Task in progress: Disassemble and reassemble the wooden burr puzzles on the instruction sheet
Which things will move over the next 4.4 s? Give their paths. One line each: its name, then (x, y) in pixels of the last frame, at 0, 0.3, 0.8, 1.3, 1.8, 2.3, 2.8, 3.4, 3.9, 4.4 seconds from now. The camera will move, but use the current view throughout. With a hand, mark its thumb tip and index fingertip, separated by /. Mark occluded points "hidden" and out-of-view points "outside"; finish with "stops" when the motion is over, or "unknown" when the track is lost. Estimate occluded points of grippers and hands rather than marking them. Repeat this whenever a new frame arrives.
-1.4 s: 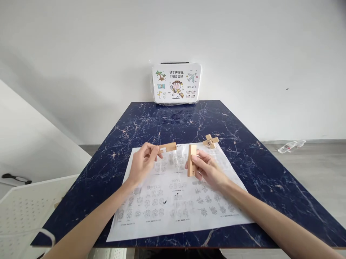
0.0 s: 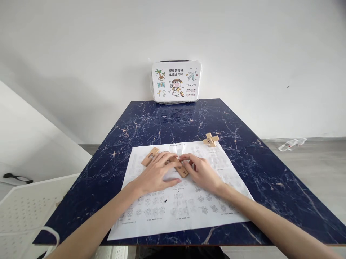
flat wooden slat with T-shaped notch: (150, 156) (150, 156) (150, 156) (147, 156) (141, 155) (137, 154) stops
flat notched wooden slat: (165, 155) (164, 153) hidden hidden hidden (144, 154) stops
flat wooden slat with closed slot: (180, 168) (176, 169) (171, 166) (169, 161) (159, 159) (150, 156) stops
pale C-shaped wooden block: (211, 140) (211, 140) (211, 140) (211, 140) (211, 140) (211, 140) (211, 140) (213, 140) (193, 143) (180, 164)
pale narrow-necked wooden block: (212, 140) (212, 140) (212, 140) (212, 140) (212, 140) (212, 140) (212, 140) (214, 140) (194, 143) (178, 164)
pale notched wooden block: (210, 140) (210, 140) (210, 140) (210, 140) (210, 140) (210, 140) (210, 140) (212, 138) (192, 142) (179, 167)
left hand: (181, 181)/(183, 167) (181, 179)/(181, 167) (179, 173)/(174, 160) (172, 170)/(178, 161) (156, 158)/(164, 155) (166, 169)/(170, 176) (166, 169)/(169, 177) (166, 170)/(169, 177) (165, 167)/(170, 173) (180, 179)/(176, 155)
right hand: (184, 162)/(179, 160) (184, 163)/(180, 162) (184, 164)/(181, 164) (184, 165)/(181, 164) (184, 165)/(181, 165) (184, 164)/(181, 164) (198, 145)/(205, 135) (202, 141)/(211, 135) (195, 147)/(197, 148) (186, 169)/(190, 171)

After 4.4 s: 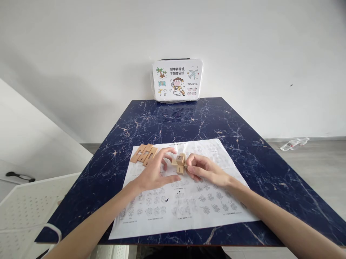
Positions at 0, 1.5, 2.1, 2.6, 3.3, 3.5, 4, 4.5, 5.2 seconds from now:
pale C-shaped wooden block: (181, 163) (177, 166) (175, 168) (177, 167) (179, 167) (180, 168) (182, 167) (184, 160) (182, 157)
pale narrow-necked wooden block: (179, 163) (175, 167) (174, 167) (176, 164) (178, 164) (178, 166) (173, 163) (168, 150) (177, 162)
pale notched wooden block: (181, 166) (178, 169) (176, 171) (176, 171) (176, 171) (176, 171) (175, 168) (170, 158) (178, 167)
left hand: (181, 178)/(177, 154) (182, 182)/(179, 160) (181, 179)/(179, 168) (177, 172)/(178, 170) (178, 173)/(181, 166) (180, 174)/(180, 168) (178, 170)/(181, 164) (176, 163)/(171, 147) (183, 176)/(179, 155)
right hand: (188, 168)/(191, 170) (182, 168)/(183, 168) (184, 171)/(181, 169) (185, 171)/(181, 166) (179, 183)/(180, 152) (178, 180)/(176, 154) (183, 176)/(179, 157) (183, 170)/(185, 156) (185, 164)/(182, 160)

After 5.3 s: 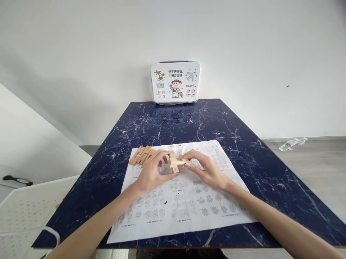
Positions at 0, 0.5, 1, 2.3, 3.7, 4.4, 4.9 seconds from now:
pale C-shaped wooden block: (181, 158) (181, 158) (179, 163) (169, 168) (153, 164) stops
pale narrow-necked wooden block: (178, 163) (187, 162) (184, 167) (175, 168) (158, 164) stops
pale notched wooden block: (174, 165) (170, 163) (172, 166) (165, 172) (148, 168) stops
left hand: (179, 173)/(174, 154) (176, 172)/(172, 157) (177, 174)/(175, 157) (179, 179)/(178, 157) (171, 179)/(172, 189) (174, 181)/(176, 188) (171, 177)/(173, 186)
right hand: (185, 164)/(182, 162) (192, 152)/(194, 159) (187, 158)/(185, 159) (183, 170)/(175, 163) (183, 177)/(176, 182) (182, 181)/(181, 185) (181, 180)/(181, 185)

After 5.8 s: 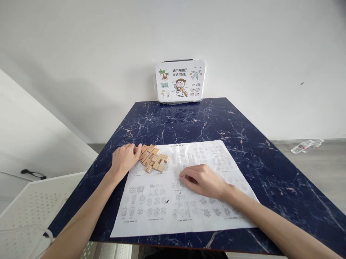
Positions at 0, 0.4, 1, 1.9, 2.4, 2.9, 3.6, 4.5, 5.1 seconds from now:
flat wooden slat with T-shaped notch: (142, 150) (143, 149) (158, 157) (171, 171) (173, 170) (173, 169) (174, 167) (178, 170) (178, 170)
flat wooden slat with closed slot: (151, 156) (151, 156) (151, 156) (151, 156) (151, 156) (151, 156) (144, 151) (143, 151) (142, 149)
left hand: (141, 146)/(135, 155) (142, 146)/(134, 154) (153, 148)/(151, 160) (155, 152)/(150, 155) (157, 154)/(147, 158) (148, 148)/(146, 153) (156, 154)/(148, 155) (156, 152)/(147, 154) (154, 153)/(144, 156)
right hand: (183, 177)/(183, 183) (183, 178)/(183, 184) (182, 176)/(180, 177) (182, 169)/(191, 179) (182, 169)/(190, 180) (183, 167)/(191, 179) (184, 165)/(191, 177) (187, 163)/(192, 170) (187, 163)/(191, 168)

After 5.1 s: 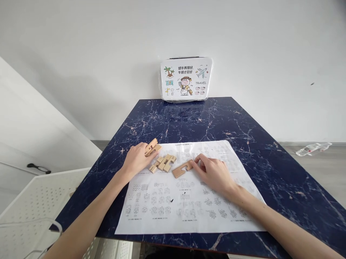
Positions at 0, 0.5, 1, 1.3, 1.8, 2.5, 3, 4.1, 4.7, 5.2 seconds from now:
flat wooden slat with T-shaped notch: (183, 169) (183, 169) (190, 166) (190, 166) (190, 166) (190, 166) (190, 166) (190, 166) (188, 167) (201, 155)
flat notched wooden slat: (155, 150) (155, 143) (185, 161) (180, 145) (189, 152) (188, 153) (189, 153) (189, 153) (178, 146) (178, 147)
flat wooden slat with closed slot: (151, 146) (151, 140) (192, 155) (200, 144) (195, 144) (193, 148) (188, 154) (189, 155) (178, 145) (177, 145)
left hand: (158, 151)/(148, 154) (153, 144)/(150, 145) (190, 159)/(189, 162) (179, 148)/(184, 154) (187, 156)/(190, 163) (186, 157)/(192, 161) (187, 157)/(190, 164) (188, 158)/(189, 167) (177, 148)/(182, 154) (177, 147)/(182, 153)
right hand: (192, 162)/(196, 167) (194, 160)/(196, 164) (193, 161)/(196, 172) (210, 144)/(207, 152) (201, 153)/(194, 144) (201, 160)/(193, 144) (196, 166)/(187, 150) (194, 166)/(189, 148) (189, 170)/(188, 167) (201, 152)/(197, 155)

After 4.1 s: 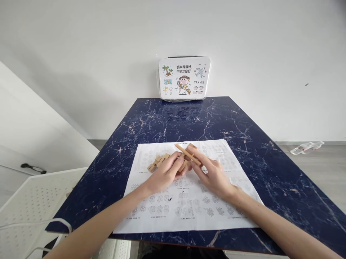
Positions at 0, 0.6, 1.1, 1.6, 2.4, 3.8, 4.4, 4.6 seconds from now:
flat wooden slat with T-shaped notch: (187, 167) (186, 166) (199, 154) (204, 147) (198, 150) (186, 155) (187, 152) (187, 152)
flat notched wooden slat: (188, 153) (176, 145) (176, 146) (177, 147) (180, 152) (182, 160) stops
flat wooden slat with closed slot: (188, 154) (176, 144) (175, 144) (177, 145) (182, 148) (184, 155) (186, 151) (186, 152)
left hand: (186, 157)/(187, 166) (176, 147)/(180, 154) (175, 147)/(180, 153) (175, 148)/(182, 153) (180, 153)/(186, 158) (183, 157)/(184, 171) (182, 157)/(185, 165) (183, 157)/(185, 166)
right hand: (192, 165)/(187, 147) (187, 169)/(186, 166) (199, 151)/(195, 154) (203, 146)/(197, 146) (201, 150)/(190, 150) (194, 160)/(190, 164) stops

